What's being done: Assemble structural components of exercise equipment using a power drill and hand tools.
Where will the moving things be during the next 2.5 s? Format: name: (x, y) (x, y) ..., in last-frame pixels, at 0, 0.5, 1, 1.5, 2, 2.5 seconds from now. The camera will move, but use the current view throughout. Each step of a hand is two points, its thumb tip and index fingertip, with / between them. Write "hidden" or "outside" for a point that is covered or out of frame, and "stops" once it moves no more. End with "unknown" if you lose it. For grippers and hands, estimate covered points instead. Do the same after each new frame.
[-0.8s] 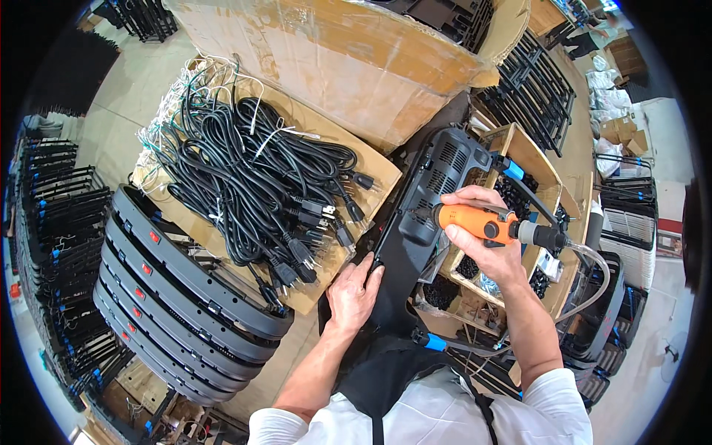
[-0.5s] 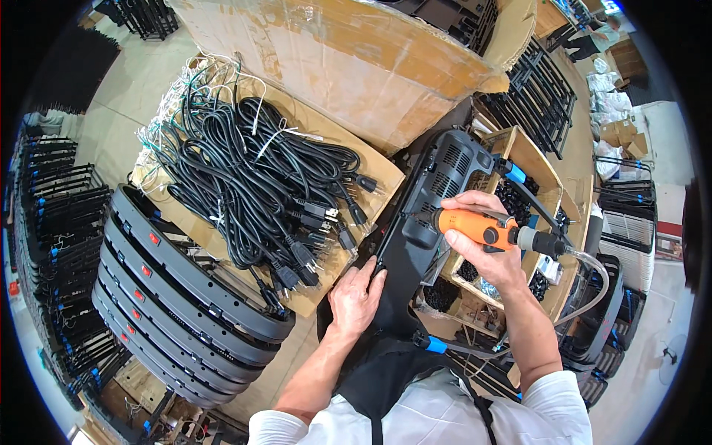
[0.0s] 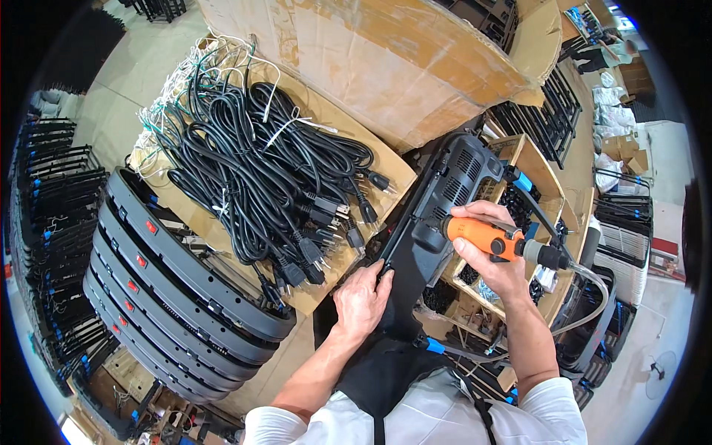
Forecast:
orange pneumatic screwdriver: (495, 241) (479, 240) (495, 244) (495, 237) (482, 231) (481, 234)
left hand: (390, 275)/(381, 263) (389, 276)/(376, 269) (401, 282)/(389, 274) (403, 280)/(390, 272) (399, 277)/(386, 278) (399, 278)/(386, 279)
right hand: (457, 245)/(471, 208) (443, 245)/(450, 211) (460, 249)/(471, 214) (460, 243)/(473, 206) stops

